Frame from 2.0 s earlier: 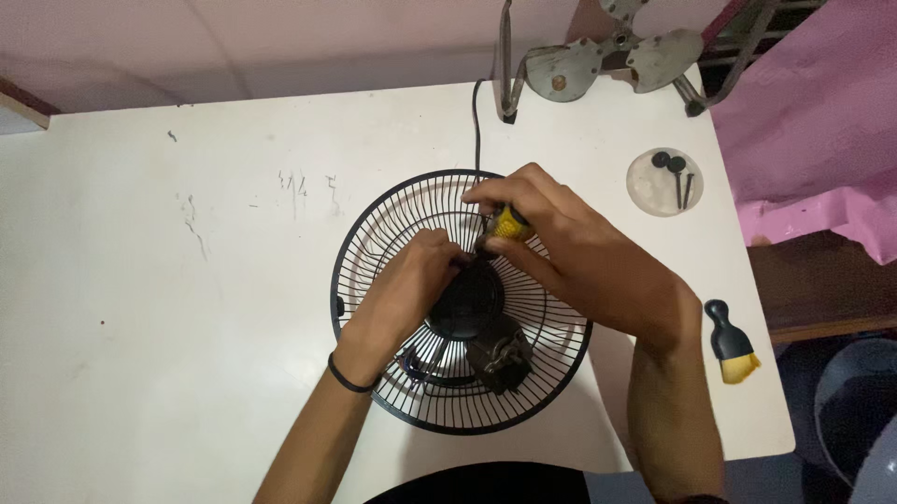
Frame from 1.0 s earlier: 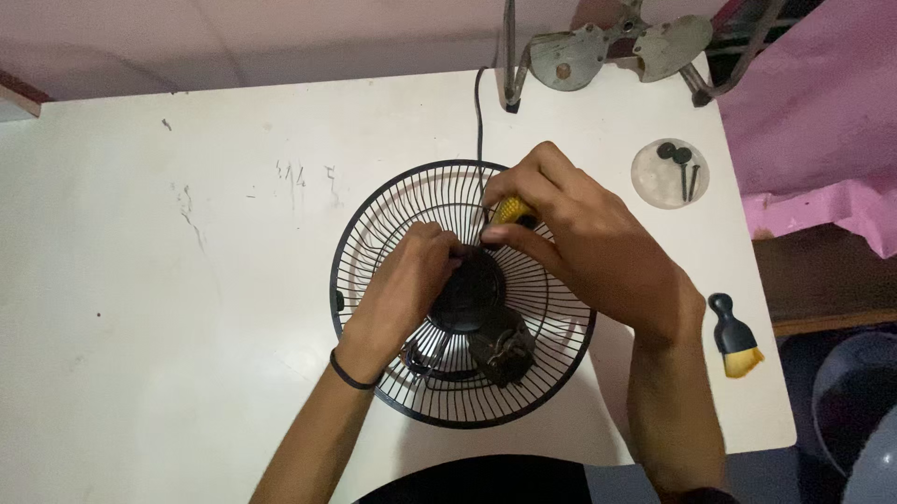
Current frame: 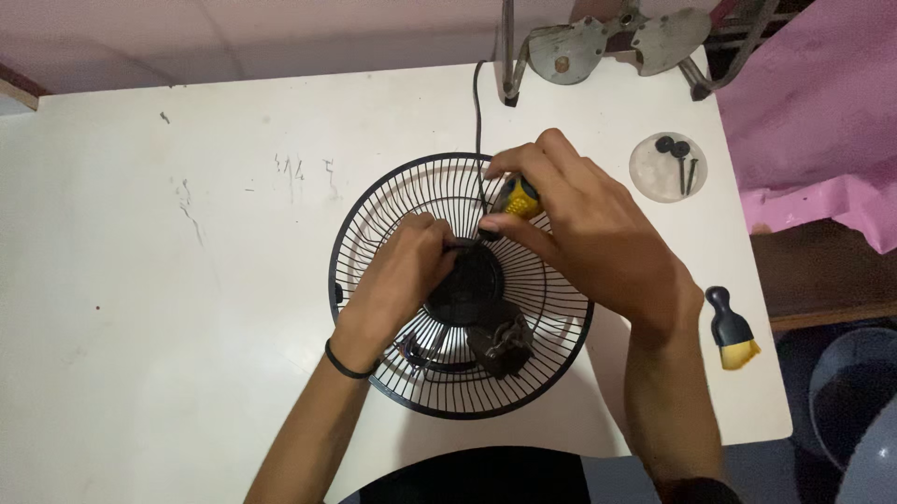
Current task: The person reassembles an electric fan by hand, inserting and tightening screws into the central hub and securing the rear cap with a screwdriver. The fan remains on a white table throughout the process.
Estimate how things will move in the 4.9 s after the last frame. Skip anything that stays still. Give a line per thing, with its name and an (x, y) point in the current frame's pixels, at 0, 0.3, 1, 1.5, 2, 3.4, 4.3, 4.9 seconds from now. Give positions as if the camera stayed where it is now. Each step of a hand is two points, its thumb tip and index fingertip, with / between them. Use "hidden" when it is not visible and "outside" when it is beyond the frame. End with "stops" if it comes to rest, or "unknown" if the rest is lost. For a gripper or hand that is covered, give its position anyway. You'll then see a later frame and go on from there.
yellow and black screwdriver: (514, 202) (514, 208) (504, 207) (508, 203) (506, 205) (504, 215) (500, 217) (502, 222)
right hand: (484, 232)/(494, 167) (500, 230)/(501, 182) (484, 227)/(475, 183) (487, 231)/(472, 173) (511, 225)/(483, 152) (486, 247)/(480, 177) (486, 245)/(469, 195) (497, 244)/(470, 196)

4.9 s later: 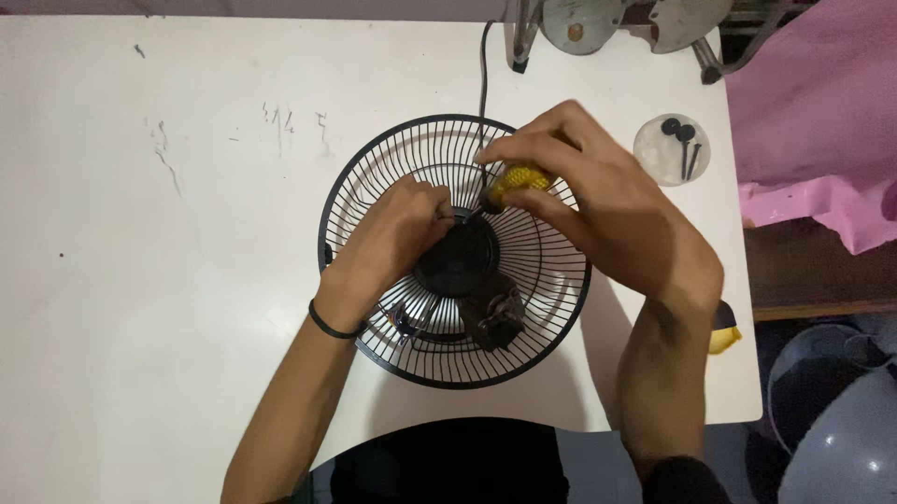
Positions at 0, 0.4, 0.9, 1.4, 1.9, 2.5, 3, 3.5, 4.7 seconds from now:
yellow and black screwdriver: (516, 185) (524, 183) (516, 174) (513, 170) (520, 167) (515, 171) (514, 177) (510, 176) (515, 170)
right hand: (508, 208)/(485, 153) (531, 213)/(503, 135) (529, 198)/(509, 104) (524, 193)/(505, 99) (527, 202)/(509, 111) (520, 197)/(493, 109) (515, 207)/(483, 126) (509, 202)/(492, 141) (518, 202)/(499, 108)

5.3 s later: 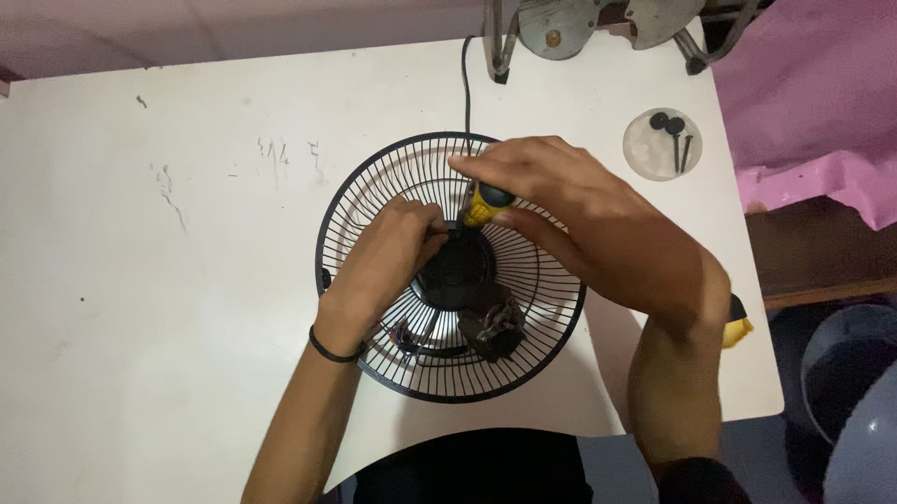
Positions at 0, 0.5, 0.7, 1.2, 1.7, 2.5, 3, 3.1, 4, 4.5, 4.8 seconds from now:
right hand: (491, 232)/(452, 164) (497, 229)/(464, 151) (491, 225)/(469, 162) (489, 225)/(455, 157) (500, 230)/(466, 151) (496, 229)/(454, 161) (487, 238)/(452, 179) (478, 239)/(445, 176) (479, 233)/(456, 175) (479, 231)/(458, 172) (477, 222)/(457, 164)

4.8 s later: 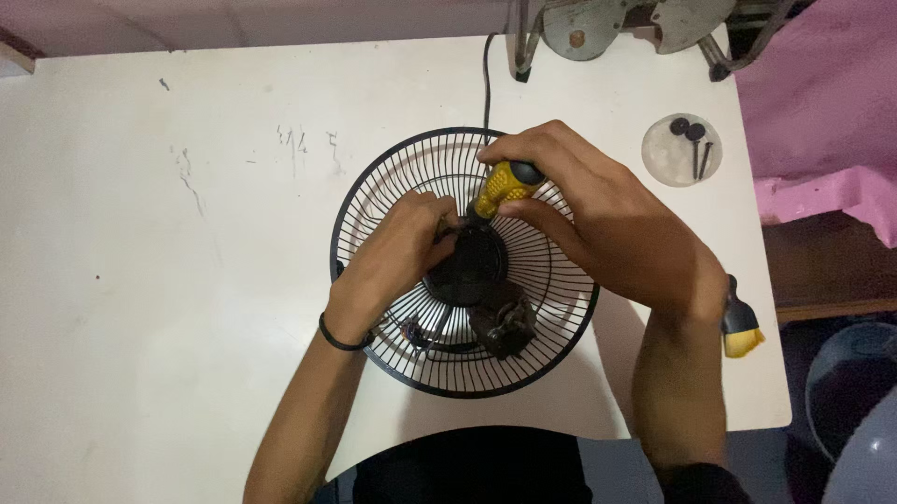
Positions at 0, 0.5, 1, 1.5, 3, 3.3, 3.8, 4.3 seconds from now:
yellow and black screwdriver: (506, 186) (504, 211) (509, 198) (498, 204) (494, 203) (487, 215) (492, 203) (484, 206)
right hand: (499, 218)/(483, 159) (506, 245)/(475, 185) (502, 229)/(486, 129) (488, 238)/(473, 150) (479, 235)/(465, 183) (475, 253)/(455, 184) (473, 234)/(457, 161) (474, 236)/(461, 189)

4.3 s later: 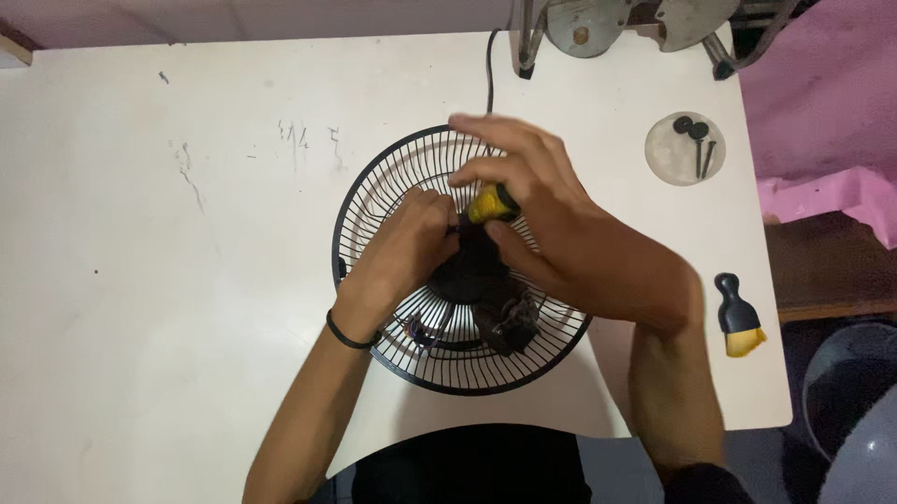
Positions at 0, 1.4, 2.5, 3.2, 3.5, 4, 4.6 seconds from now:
yellow and black screwdriver: (489, 204) (485, 192) (481, 188) (476, 192) (480, 196) (476, 188) (489, 193)
left hand: (451, 244)/(449, 227) (476, 244)/(476, 184) (480, 227)/(480, 177) (469, 226)/(462, 182) (477, 246)/(474, 182) (470, 224)/(471, 186) (470, 234)/(466, 202)
right hand: (479, 234)/(466, 186) (469, 227)/(464, 162) (489, 219)/(466, 162) (489, 222)/(461, 164) (485, 219)/(469, 162) (484, 218)/(457, 157) (480, 234)/(480, 158)

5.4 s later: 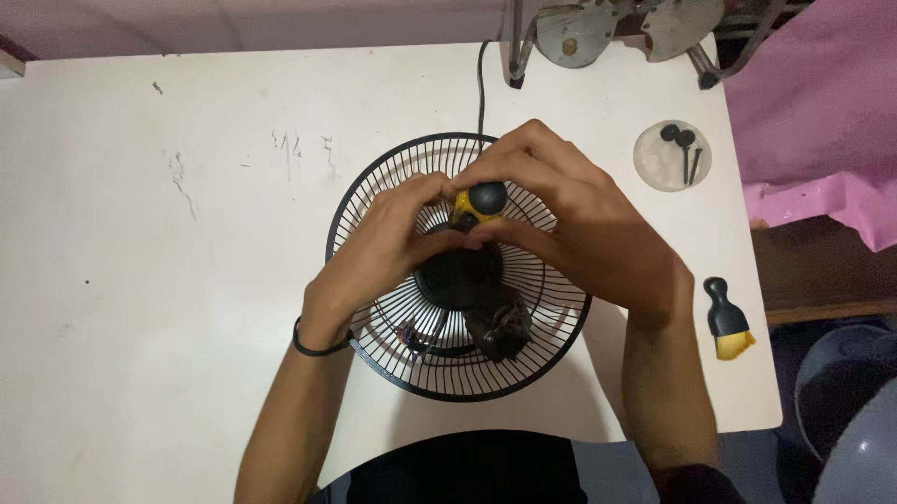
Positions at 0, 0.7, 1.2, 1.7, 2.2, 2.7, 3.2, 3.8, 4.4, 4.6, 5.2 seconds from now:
yellow and black screwdriver: (478, 204) (478, 204) (472, 215) (466, 211) (481, 215) (466, 209) (481, 207) (476, 209) (474, 220) (480, 223) (464, 212)
left hand: (469, 249)/(466, 206) (432, 241)/(438, 233) (430, 238)/(436, 234) (440, 231)/(435, 231) (437, 233)/(435, 241) (436, 229)/(434, 240) (439, 229)/(437, 236) (437, 228)/(434, 238) (436, 230)/(437, 235) (438, 235)/(450, 215) (436, 240)/(434, 240)
right hand: (477, 245)/(455, 182) (489, 231)/(457, 173) (473, 239)/(448, 192) (463, 240)/(434, 186) (473, 248)/(467, 195) (447, 243)/(434, 172) (456, 242)/(461, 173) (445, 246)/(464, 183) (458, 256)/(432, 172) (471, 259)/(439, 190) (447, 254)/(449, 178)

